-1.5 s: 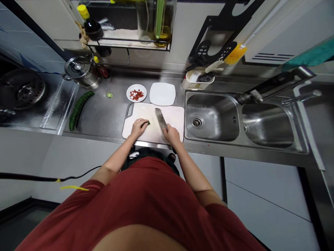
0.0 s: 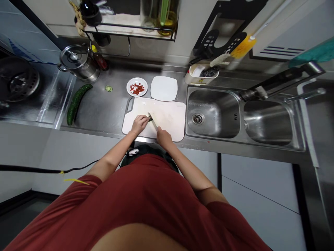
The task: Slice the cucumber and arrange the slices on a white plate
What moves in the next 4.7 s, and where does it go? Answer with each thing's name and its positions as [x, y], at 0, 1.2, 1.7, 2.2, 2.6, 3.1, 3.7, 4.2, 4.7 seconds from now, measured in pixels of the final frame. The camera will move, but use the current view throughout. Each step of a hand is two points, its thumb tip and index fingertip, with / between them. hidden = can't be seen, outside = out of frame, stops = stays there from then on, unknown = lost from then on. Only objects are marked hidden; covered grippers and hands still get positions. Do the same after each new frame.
kitchen cleaver with black handle: [154, 125] [152, 121] [150, 116] [152, 121] [151, 118] [149, 116] [154, 124] [149, 115] [152, 121]
right hand: [159, 133]/[158, 132] [157, 129]/[155, 127] [155, 126]/[153, 124] [158, 131]/[155, 129] [156, 128]/[154, 126] [153, 123]/[151, 121] [159, 134]/[157, 131] [155, 124]/[153, 122] [157, 130]/[155, 127]

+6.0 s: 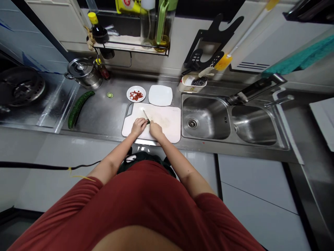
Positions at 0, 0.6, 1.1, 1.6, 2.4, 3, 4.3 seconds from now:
kitchen cleaver with black handle: [148, 119] [153, 126] [156, 126] [159, 128] [163, 127] [165, 127] [153, 123]
thin cucumber slice: hidden hidden [155, 123] [156, 124] [145, 113] [137, 106] [137, 106]
left hand: [147, 123]/[148, 122] [147, 122]/[148, 121] [146, 122]/[148, 121] [144, 116]/[145, 114] unknown
right hand: [153, 127]/[151, 125] [158, 135]/[156, 133] [162, 133]/[160, 131] [165, 131]/[162, 126] [168, 132]/[166, 127] [171, 133]/[169, 128] [157, 130]/[157, 130]

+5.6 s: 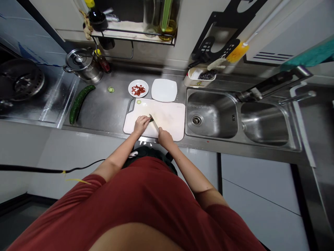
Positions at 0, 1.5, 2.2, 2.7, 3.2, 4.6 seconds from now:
kitchen cleaver with black handle: [156, 125] [153, 120] [153, 120] [153, 121] [151, 117] [153, 121]
right hand: [161, 135]/[159, 132] [158, 128]/[156, 126] [157, 128]/[155, 126] [158, 130]/[156, 127] [157, 128]/[154, 125] [158, 130]/[156, 128]

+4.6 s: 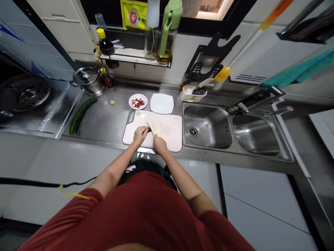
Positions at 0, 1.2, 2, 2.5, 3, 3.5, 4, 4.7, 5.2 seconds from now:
kitchen cleaver with black handle: [152, 132] [151, 130] [150, 128] [152, 132] [154, 136] [158, 137] [161, 133] [163, 135] [164, 136]
left hand: [148, 130]/[149, 128] [148, 129]/[149, 128] [147, 130]/[149, 128] [147, 129]/[149, 128] [147, 130]/[149, 128] [147, 129]/[149, 128] [141, 123]/[141, 121] [155, 128]/[155, 126] [155, 127]/[155, 126]
right hand: [157, 141]/[155, 139] [156, 140]/[154, 137] [155, 137]/[153, 135] [157, 143]/[156, 140] [159, 147]/[158, 143] [162, 145]/[161, 142] [168, 137]/[166, 132] [170, 139]/[167, 131] [170, 141]/[168, 134]

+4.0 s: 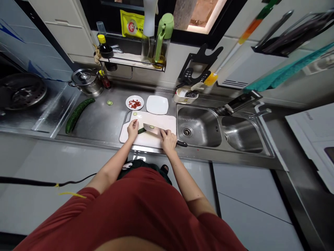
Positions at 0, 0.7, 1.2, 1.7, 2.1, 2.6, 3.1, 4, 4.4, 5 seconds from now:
kitchen cleaver with black handle: [157, 132] [159, 133] [159, 135] [161, 134] [161, 134] [161, 133] [163, 131] [150, 129] stops
thin cucumber slice: [152, 127] [152, 126] [152, 126] [137, 116] stops
left hand: [138, 123]/[138, 120] [151, 127]/[151, 125] [151, 126]/[151, 126] [138, 117]/[137, 115] [135, 115]/[136, 112] [136, 115]/[137, 115] [137, 120]/[137, 118] [144, 130]/[145, 128] stops
right hand: [163, 136]/[161, 131] [165, 137]/[162, 130] [165, 139]/[163, 133] [167, 140]/[166, 134] [168, 140]/[166, 134] [168, 140]/[166, 134] [166, 137]/[166, 134] [153, 135]/[154, 135] stops

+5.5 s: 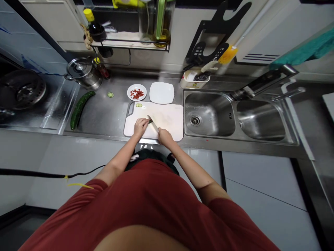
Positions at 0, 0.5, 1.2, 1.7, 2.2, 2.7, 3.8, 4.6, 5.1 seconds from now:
kitchen cleaver with black handle: [154, 125] [153, 123] [152, 121] [150, 119] [153, 124] [149, 119] [152, 122] [151, 121] [149, 119]
right hand: [160, 133]/[158, 132] [158, 130]/[157, 129] [157, 129]/[156, 128] [156, 127]/[154, 126] [159, 131]/[157, 130] [156, 128]/[154, 126] [158, 131]/[156, 130] [157, 130]/[155, 128] [155, 127]/[153, 126]

